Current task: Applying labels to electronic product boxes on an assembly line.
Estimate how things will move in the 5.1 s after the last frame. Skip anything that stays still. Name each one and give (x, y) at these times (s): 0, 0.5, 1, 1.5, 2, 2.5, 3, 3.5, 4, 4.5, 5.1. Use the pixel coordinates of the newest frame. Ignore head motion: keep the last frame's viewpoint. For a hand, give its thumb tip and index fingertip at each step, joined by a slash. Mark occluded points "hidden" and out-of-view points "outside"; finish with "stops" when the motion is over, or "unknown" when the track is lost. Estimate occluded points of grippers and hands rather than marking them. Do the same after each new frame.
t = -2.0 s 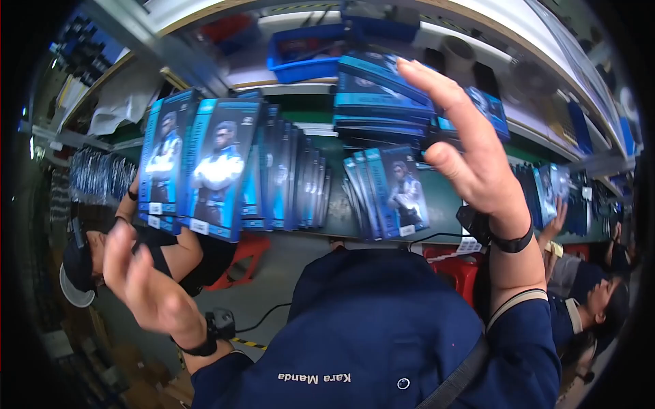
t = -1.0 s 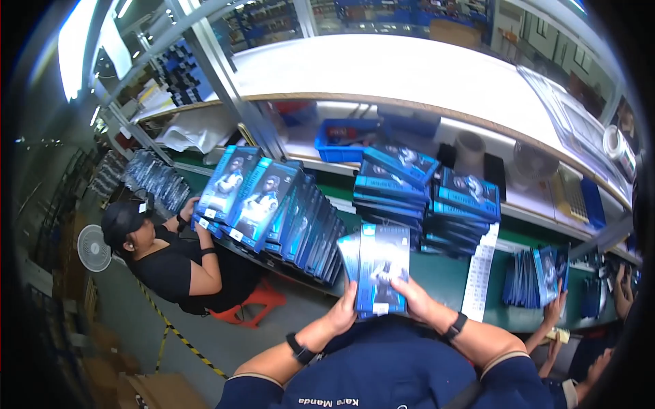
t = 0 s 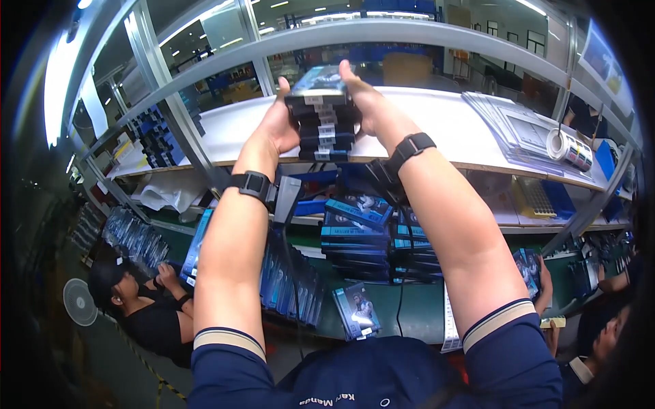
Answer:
tall stack of blue boxes: (322, 112) (324, 114) (325, 116) (325, 116) (325, 116) (325, 116) (325, 116) (325, 116) (326, 108) (299, 106) (234, 110)
short stack of blue boxes: (357, 310) (357, 310) (358, 311) (412, 201) (422, 114) (408, 131) (408, 131) (408, 131) (405, 118) (345, 116) (268, 114)
small bunch of blue boxes: hidden hidden hidden hidden hidden (421, 92) (363, 60) (315, 65) (323, 58) (295, 63) (225, 77)
left hand: (282, 73)/(322, 85) (333, 315)/(330, 296) (347, 321)/(342, 314) (376, 238)/(354, 184) (395, 85)/(392, 98) (413, 74)/(396, 66) (353, 53)/(340, 45) (262, 60)/(263, 57) (337, 151)/(300, 107) (306, 150)/(267, 112) (179, 162)/(173, 152)
right hand: (340, 59)/(339, 89) (391, 285)/(374, 284) (370, 308)/(372, 298) (440, 215)/(428, 183) (448, 87)/(434, 94) (417, 134)/(429, 82) (367, 80)/(373, 41) (346, 81)/(371, 41) (414, 148)/(410, 113) (354, 140)/(352, 111) (275, 131)/(276, 107)

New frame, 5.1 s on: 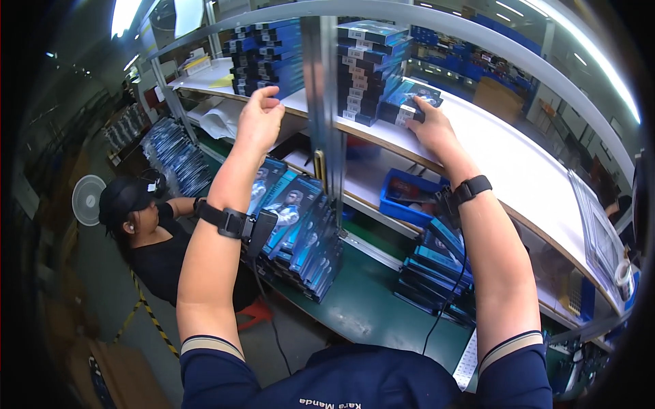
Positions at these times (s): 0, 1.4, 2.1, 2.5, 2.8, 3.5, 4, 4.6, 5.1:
tall stack of blue boxes: (368, 77) (290, 70) (285, 68) (285, 68) (285, 68) (285, 68) (285, 68) (285, 68) hidden
short stack of blue boxes: (409, 102) (354, 83) (356, 26) hidden hidden hidden (360, 62) (338, 89) (338, 89)
small bunch of blue boxes: (372, 36) (290, 34) (289, 34) hidden hidden hidden hidden hidden hidden
left hand: (282, 106)/(277, 90) (299, 108)/(273, 81) (294, 67)/(271, 37) (296, 41)/(272, 20) (295, 33)/(262, 19) (289, 38)/(268, 18) (280, 39)/(263, 21) (234, 108)/(229, 78) (259, 344)/(302, 338)
right hand: (407, 123)/(415, 97) (359, 69)/(366, 76) (376, 4)/(376, 7) outside outside/(336, 4) outside/(337, 3) (391, 58)/(404, 51) (352, 89)/(367, 88) (487, 341)/(464, 329)

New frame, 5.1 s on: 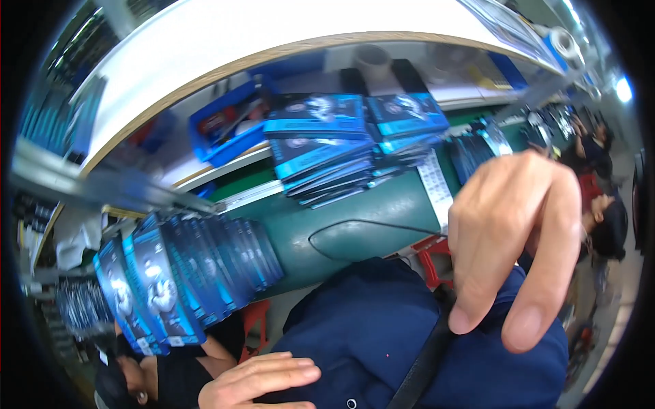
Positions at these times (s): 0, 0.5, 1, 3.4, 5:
left hand: outside (368, 277)/(371, 260) (394, 246)/(397, 231) (306, 325)/(296, 325) (281, 291)/(271, 290)
right hand: (540, 321)/(497, 331) (411, 263)/(400, 260) (359, 309)/(356, 306) (525, 160)/(520, 155) (249, 158)/(250, 149)

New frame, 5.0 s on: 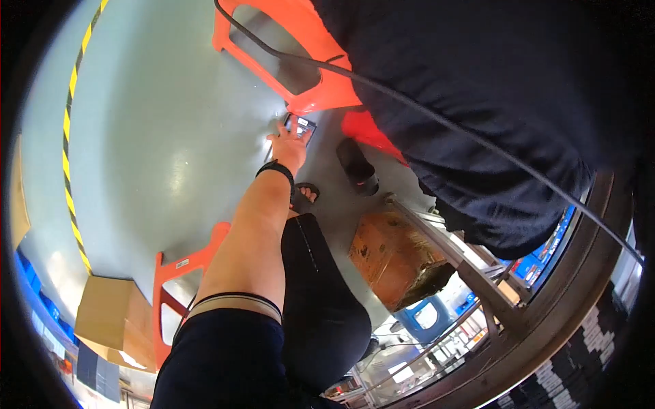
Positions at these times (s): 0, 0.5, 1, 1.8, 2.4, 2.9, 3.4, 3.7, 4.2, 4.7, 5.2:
blue battery box: (300, 130) (278, 170) (293, 241) hidden hidden hidden hidden hidden hidden hidden hidden
left hand: (298, 150)/(307, 128) (271, 156)/(273, 141) (262, 235)/(266, 223) unknown
right hand: (495, 362)/(494, 354) (466, 353)/(465, 346) (377, 390)/(381, 382) (282, 371)/(284, 364) (284, 384)/(285, 381) (159, 363)/(158, 354) outside outside outside outside outside

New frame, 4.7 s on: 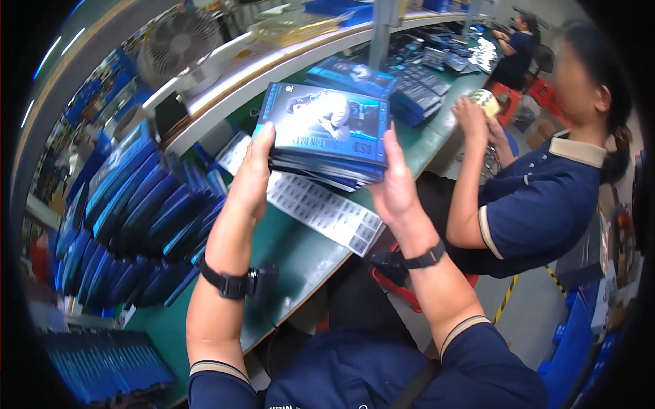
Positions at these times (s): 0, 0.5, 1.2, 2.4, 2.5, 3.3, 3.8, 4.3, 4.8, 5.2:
stack of blue battery boxes: (325, 136) (231, 286) (231, 299) stops
white label strip: (317, 208) (317, 208) (300, 207) (296, 217) (292, 224) (289, 225) (287, 226) (291, 226) (279, 239) (246, 220)
blue battery box: (325, 123) (225, 276) (220, 284) stops
small white label: hidden hidden hidden hidden hidden hidden hidden hidden (278, 280) (242, 256)
left hand: (266, 126)/(279, 129) (200, 313)/(220, 298) (320, 328)/(316, 301) (335, 258)/(335, 257) (344, 276)/(343, 274) (343, 268)/(342, 269) (339, 267)/(340, 266) (337, 264)/(343, 270) (355, 328)/(331, 272) (249, 300)/(240, 286)
right hand: (390, 132)/(379, 120) (260, 244)/(266, 227) (363, 243)/(365, 232) (353, 253)/(353, 247) (363, 274)/(362, 267) (363, 270)/(359, 263) (347, 266)/(332, 242) (351, 272)/(343, 238) (295, 252)/(285, 182) (255, 232)/(236, 177)

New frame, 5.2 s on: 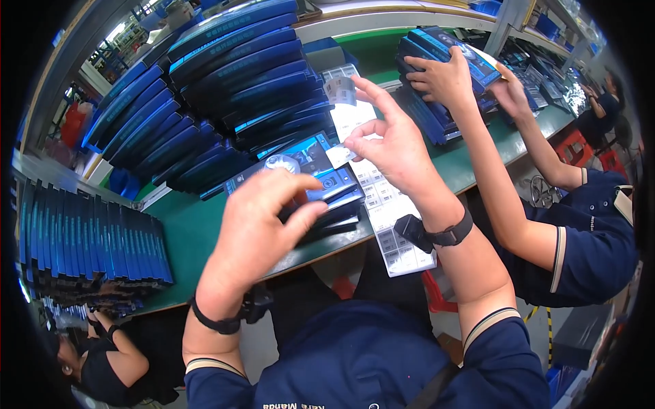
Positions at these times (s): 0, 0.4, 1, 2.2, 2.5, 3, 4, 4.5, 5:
blue battery box: (295, 172) (298, 179) (320, 197) (221, 237) (210, 241) (210, 241) hidden hidden hidden
blue battery box: hidden hidden hidden (300, 185) (301, 187) (319, 206) (216, 240) stops
blue battery box: hidden hidden hidden hidden hidden hidden (304, 189) (306, 188) (321, 215)
small white label: (340, 154) (337, 154) (347, 181) (241, 217) (229, 221) (229, 221) hidden hidden hidden
small white label: hidden hidden hidden (353, 167) (351, 172) (345, 197) (257, 215) (224, 222) (224, 222)
small white label: hidden hidden hidden hidden hidden (349, 130) (358, 171) (357, 174) (352, 208)
left hand: (318, 213)/(317, 191) (321, 198)/(318, 159) (341, 249)/(345, 197) (245, 208)/(244, 172) (329, 218)/(342, 172) (340, 253)/(341, 193) (225, 224)/(219, 181) (332, 218)/(349, 179) (347, 265)/(349, 198)
right hand: (349, 143)/(352, 80) (345, 143)/(347, 83) (349, 152)/(373, 91) (365, 159)/(377, 107) (364, 162)/(378, 111) (353, 170)/(354, 127) (368, 163)/(369, 162) (367, 165)/(370, 163) (360, 185)/(347, 155)

